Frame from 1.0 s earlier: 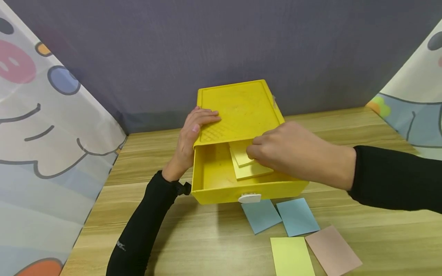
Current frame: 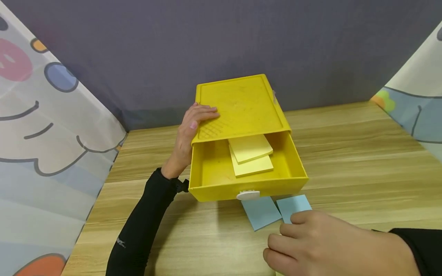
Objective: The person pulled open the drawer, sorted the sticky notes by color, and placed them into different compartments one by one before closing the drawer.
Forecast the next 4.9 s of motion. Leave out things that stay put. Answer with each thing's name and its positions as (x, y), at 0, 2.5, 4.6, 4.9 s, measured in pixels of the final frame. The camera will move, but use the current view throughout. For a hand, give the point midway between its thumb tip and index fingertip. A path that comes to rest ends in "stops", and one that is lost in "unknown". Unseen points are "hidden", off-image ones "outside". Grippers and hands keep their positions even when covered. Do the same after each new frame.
yellow drawer with white handle: (247, 187) (247, 187) (248, 180) (247, 168)
right hand: (281, 271) (229, 149) (265, 172) (254, 155)

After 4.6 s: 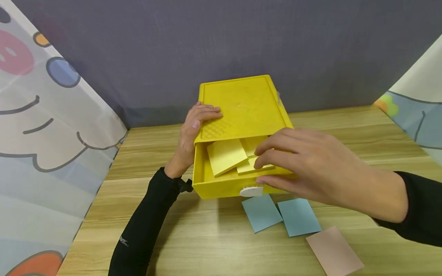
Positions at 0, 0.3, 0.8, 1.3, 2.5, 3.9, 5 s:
yellow drawer with white handle: (249, 185) (249, 174) (245, 155) (244, 150) (246, 144) stops
yellow drawer with white handle: hidden (244, 169) (244, 169) (244, 169) (245, 166) (251, 192) (251, 192)
right hand: (266, 177) (257, 161) (254, 142) (253, 137) (255, 170) (260, 204) (259, 222)

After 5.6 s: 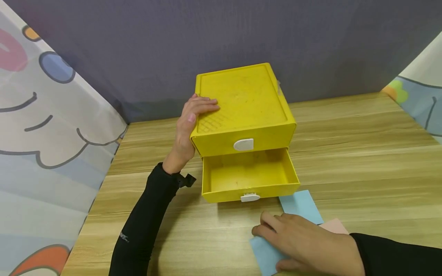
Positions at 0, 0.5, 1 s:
right hand: (263, 259) (278, 262) unknown

